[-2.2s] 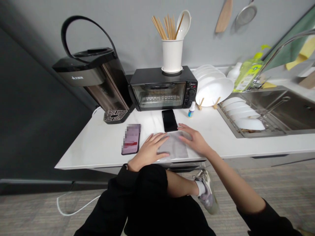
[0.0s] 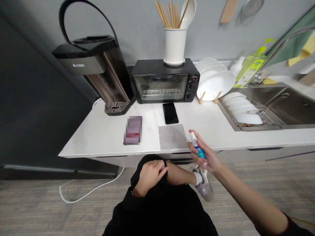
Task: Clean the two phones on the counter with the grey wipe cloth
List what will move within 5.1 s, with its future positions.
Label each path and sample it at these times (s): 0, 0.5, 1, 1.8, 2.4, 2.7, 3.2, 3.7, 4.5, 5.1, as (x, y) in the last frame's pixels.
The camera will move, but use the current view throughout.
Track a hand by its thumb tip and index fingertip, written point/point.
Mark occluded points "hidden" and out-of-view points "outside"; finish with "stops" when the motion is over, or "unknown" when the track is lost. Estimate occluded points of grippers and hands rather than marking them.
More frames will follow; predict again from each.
small white spray bottle with blue label: (198, 148) (183, 136) (183, 133) (192, 184) (204, 125) (208, 108) stops
grey smartphone with black screen: (170, 113) (170, 113) (170, 113) (170, 113) (170, 113) (170, 113) (170, 113) (168, 111) (188, 154) (188, 164)
left hand: (166, 165)/(161, 170) (164, 163)/(161, 168) (164, 163)/(160, 167) (186, 185)/(177, 187) (173, 170)/(173, 169) (172, 163)/(172, 165) (170, 119)/(164, 117) (170, 118)/(160, 109) (178, 163)/(182, 145) (178, 174)/(181, 152)
right hand: (197, 141)/(189, 132) (179, 139)/(172, 134) (181, 135)/(176, 130) (190, 188)/(175, 177) unknown

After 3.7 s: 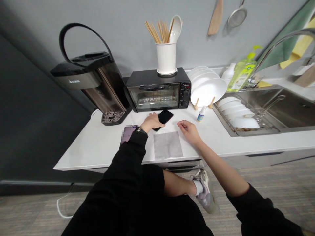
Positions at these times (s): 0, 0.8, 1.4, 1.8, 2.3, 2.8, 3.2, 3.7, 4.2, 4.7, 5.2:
grey smartphone with black screen: (163, 119) (181, 164) (181, 176) (179, 177) (181, 173) (168, 143) (170, 128) (144, 142) (161, 148) (156, 147) (156, 141)
black phone case: hidden hidden hidden hidden hidden (178, 146) (180, 133) (171, 116) stops
left hand: (165, 126)/(155, 117) (172, 174)/(175, 155) (171, 186)/(173, 163) (172, 186)/(168, 165) (176, 185)/(170, 160) (170, 156)/(165, 133) (171, 139)/(163, 119) (141, 139)/(154, 134) (159, 154)/(154, 141) (152, 158)/(147, 141) (154, 151)/(149, 133)
right hand: (180, 125)/(177, 126) (190, 144)/(184, 152) (197, 159)/(185, 162) (197, 169)/(191, 163) (196, 162)/(190, 158) (179, 133)/(172, 127) (180, 121)/(176, 116) (181, 123)/(180, 117) (172, 135)/(168, 137) (176, 123)/(173, 120) (178, 131)/(173, 126)

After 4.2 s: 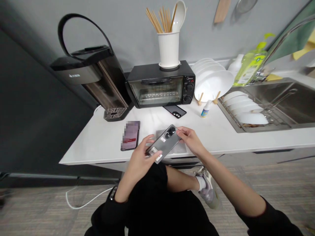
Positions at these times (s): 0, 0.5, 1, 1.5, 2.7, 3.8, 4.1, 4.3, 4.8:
grey wipe cloth: (178, 147) (178, 147) (178, 147) (201, 130) (190, 129) (182, 135) (182, 129) (170, 139) (170, 138)
grey smartphone with black screen: (164, 144) (158, 143) (159, 136) (178, 133) (176, 136) (175, 136) (174, 137) (179, 133) (180, 133)
left hand: (162, 150)/(156, 137) (155, 153)/(149, 137) (157, 147)/(151, 129) (175, 143)/(172, 128) (170, 147)/(164, 128) stops
right hand: (175, 131)/(171, 133) (179, 119)/(175, 116) (181, 127)/(176, 121) (208, 129)/(208, 131) (185, 143)/(184, 131) (180, 150)/(177, 136) (173, 143)/(175, 130) (170, 157)/(166, 141) (166, 153)/(165, 137)

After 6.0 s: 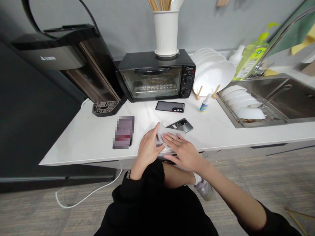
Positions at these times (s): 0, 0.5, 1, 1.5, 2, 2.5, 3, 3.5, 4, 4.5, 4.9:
grey wipe cloth: (169, 135) (170, 131) (180, 126) (184, 124) (189, 123) (192, 124) (182, 131) (176, 134) (168, 134) (167, 136) (170, 131)
grey smartphone with black screen: (178, 128) (181, 127) (170, 133) (171, 133) (173, 132) (173, 132) (169, 134) (171, 131) (181, 127) (177, 129) (183, 126)
right hand: (166, 154)/(164, 137) (165, 147)/(165, 130) (170, 142)/(172, 125) (173, 139)/(175, 124) (178, 135)/(181, 120) (181, 136)/(183, 123) (180, 142)/(180, 128) (175, 148)/(174, 131) (170, 153)/(168, 135) (164, 157)/(164, 137) (164, 145)/(165, 129)

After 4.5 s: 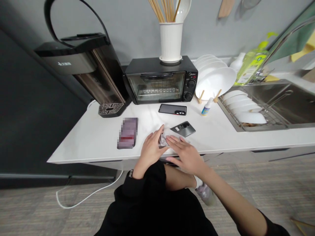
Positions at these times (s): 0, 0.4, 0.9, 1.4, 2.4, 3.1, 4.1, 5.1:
grey wipe cloth: (170, 138) (173, 133) (178, 130) (185, 128) (182, 135) (189, 130) (173, 138) (184, 128)
grey smartphone with black screen: (180, 130) (185, 128) (169, 137) (172, 135) (174, 132) (175, 134) (181, 130) (171, 135)
right hand: (167, 158)/(167, 139) (167, 146)/(168, 131) (173, 139)/(176, 126) (180, 137)/(184, 124) (180, 148)/(179, 133) (184, 139)/(186, 125) (169, 154)/(165, 139) (174, 135)/(176, 124)

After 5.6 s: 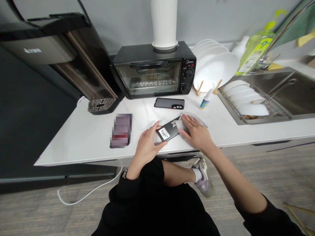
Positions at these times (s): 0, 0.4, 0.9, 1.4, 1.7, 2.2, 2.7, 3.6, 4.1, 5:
grey wipe cloth: (188, 123) (179, 132) (168, 133) (168, 134) (190, 124) (183, 127) (180, 131) (171, 127) (181, 123) (179, 130)
grey smartphone with black screen: (170, 130) (171, 128) (179, 125) (179, 125) (171, 129) (170, 129) (170, 129) (181, 123) (168, 130) (170, 129)
right hand: (178, 132)/(180, 118) (171, 147)/(169, 130) (163, 154)/(163, 133) (157, 155)/(158, 132) (178, 136)/(180, 121) (175, 139)/(176, 123) (173, 148)/(171, 129) (163, 139)/(167, 122) (172, 133)/(176, 118) (172, 143)/(173, 126)

